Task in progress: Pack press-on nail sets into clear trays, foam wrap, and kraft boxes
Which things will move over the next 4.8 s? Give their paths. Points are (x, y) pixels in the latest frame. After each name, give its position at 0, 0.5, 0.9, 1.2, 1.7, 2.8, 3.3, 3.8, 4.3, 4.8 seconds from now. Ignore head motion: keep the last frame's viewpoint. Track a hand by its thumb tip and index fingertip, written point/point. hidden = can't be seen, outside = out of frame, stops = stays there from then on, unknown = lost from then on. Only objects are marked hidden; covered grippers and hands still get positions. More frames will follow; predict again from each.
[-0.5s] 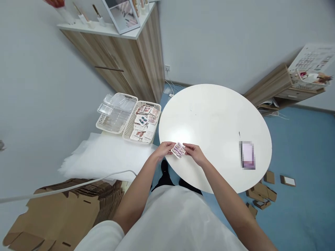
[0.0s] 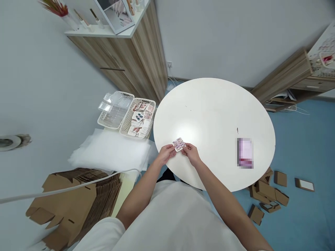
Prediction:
purple press-on nail card: (179, 144) (172, 130) (172, 129) (171, 129) (172, 127) stops
left hand: (175, 146)/(177, 146) (169, 136)/(169, 131) (168, 138)/(169, 131) (166, 134)/(168, 126) (164, 133)/(168, 126) (167, 127)/(170, 122) (165, 130)/(167, 124) (166, 132)/(168, 127) stops
right hand: (183, 147)/(183, 145) (177, 130)/(178, 127) (174, 135)/(177, 126) (174, 138)/(179, 131) (174, 131)/(182, 124) (173, 133)/(179, 128) (172, 130)/(177, 123) (172, 131)/(177, 124) stops

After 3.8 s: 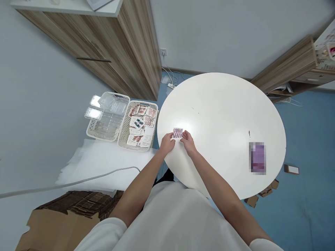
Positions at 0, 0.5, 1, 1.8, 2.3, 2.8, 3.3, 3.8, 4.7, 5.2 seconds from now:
clear hinged plastic tray: (93, 113) (93, 113) (93, 113) (93, 113) (93, 113) (101, 117) (117, 129) (192, 159) (218, 169) (213, 167)
left hand: (173, 140)/(174, 133) (173, 141)/(173, 133) (172, 142)/(172, 134) (117, 150)/(116, 146) (89, 119)/(78, 115) (89, 119)/(88, 116) (105, 132)/(100, 130) (185, 168)/(184, 163) (219, 176)/(218, 165) (211, 173)/(210, 167)
right hand: (181, 140)/(185, 130) (181, 138)/(186, 130) (184, 139)/(188, 131) (149, 148)/(148, 144) (107, 129)/(102, 124) (99, 121)/(101, 113) (112, 125)/(118, 125) (201, 164)/(200, 160) (220, 183)/(224, 164) (216, 181)/(221, 161)

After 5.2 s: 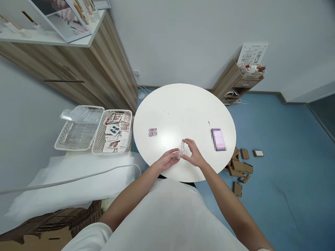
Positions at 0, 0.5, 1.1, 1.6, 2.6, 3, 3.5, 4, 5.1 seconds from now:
clear hinged plastic tray: (181, 149) (186, 148) (190, 151) (188, 152) (190, 153) (191, 152) (190, 145) (187, 144) (186, 144)
left hand: (179, 153)/(179, 150) (182, 150)/(179, 145) (192, 160)/(187, 143) (192, 162)/(189, 145) (193, 162)/(188, 145) (191, 160)/(188, 147) (187, 153)/(184, 149) (185, 152)/(182, 148) (183, 152)/(183, 148)
right hand: (182, 156)/(183, 140) (192, 157)/(189, 149) (193, 161)/(193, 152) (192, 162)/(191, 153) (196, 160)/(193, 154) (197, 157)/(191, 150) (194, 134)/(192, 137) (196, 143)/(194, 140) (191, 153)/(191, 151)

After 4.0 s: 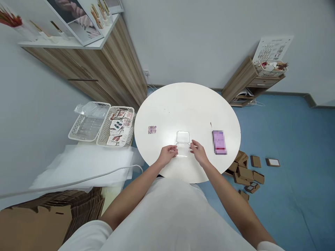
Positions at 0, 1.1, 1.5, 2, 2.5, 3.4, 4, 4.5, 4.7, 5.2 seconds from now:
purple press-on nail card: (152, 130) (152, 130) (152, 130) (152, 130) (152, 130) (151, 130) (151, 130) (153, 133) (159, 137) (174, 149)
left hand: (178, 152)/(177, 148) (180, 152)/(180, 148) (179, 153)/(179, 148) (168, 146)/(166, 141) (144, 130)/(145, 130) (144, 128)/(148, 130) (144, 128)/(147, 130) (147, 134)/(149, 132) (154, 138)/(156, 135) (169, 152)/(170, 146)
right hand: (191, 144)/(190, 140) (187, 154)/(188, 152) (187, 154)/(189, 152) (183, 147)/(185, 140) (159, 136)/(158, 130) (154, 133)/(157, 129) (154, 131)/(154, 128) (156, 133)/(158, 131) (163, 137)/(165, 136) (179, 153)/(180, 147)

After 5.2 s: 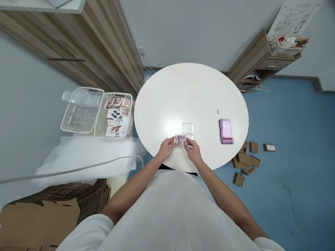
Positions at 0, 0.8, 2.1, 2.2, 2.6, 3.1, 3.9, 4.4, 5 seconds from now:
purple press-on nail card: (180, 140) (190, 140) (189, 140) (188, 140) (188, 139) (188, 140) (188, 141) stops
clear hinged plastic tray: (188, 133) (188, 133) (188, 133) (188, 133) (188, 133) (188, 133) (188, 136) (190, 139) (190, 143)
left hand: (175, 143)/(175, 137) (187, 143)/(189, 144) (184, 144)/(186, 142) (183, 144)/(185, 139) (183, 142)/(182, 137) (182, 141)/(181, 137) (184, 141)/(184, 140) (184, 144)/(185, 144) (181, 141)/(184, 142)
right hand: (185, 144)/(186, 138) (194, 145)/(191, 140) (193, 146)/(191, 140) (193, 145)/(192, 139) (193, 143)/(194, 138) (196, 132)/(197, 130) (194, 133)/(194, 131) (198, 135)/(197, 133) (199, 144)/(196, 139)

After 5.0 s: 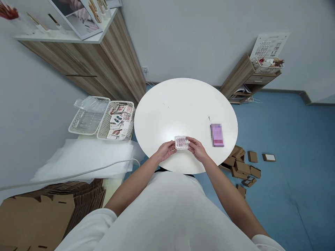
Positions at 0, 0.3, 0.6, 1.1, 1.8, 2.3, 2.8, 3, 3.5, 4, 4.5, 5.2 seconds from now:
purple press-on nail card: (182, 143) (182, 143) (182, 143) (179, 143) (155, 134) (148, 129) stops
clear hinged plastic tray: (182, 143) (182, 143) (182, 143) (179, 143) (155, 134) (148, 129) stops
left hand: (174, 141)/(177, 142) (178, 148)/(177, 142) (178, 147)/(176, 143) (175, 146)/(174, 144) (151, 138)/(150, 134) (145, 133)/(144, 129) (144, 131)/(144, 127) (144, 131)/(144, 127) (144, 132)/(142, 127) (135, 150)/(132, 145) (121, 164)/(118, 161) (102, 170)/(108, 167)
right hand: (190, 143)/(187, 139) (187, 145)/(188, 138) (187, 146)/(187, 143) (183, 146)/(184, 144) (157, 136)/(159, 132) (150, 133)/(149, 130) (150, 131)/(152, 127) (150, 132)/(153, 126) (149, 133)/(155, 126) (149, 145)/(147, 142) (132, 161)/(130, 158) (103, 151)/(112, 144)

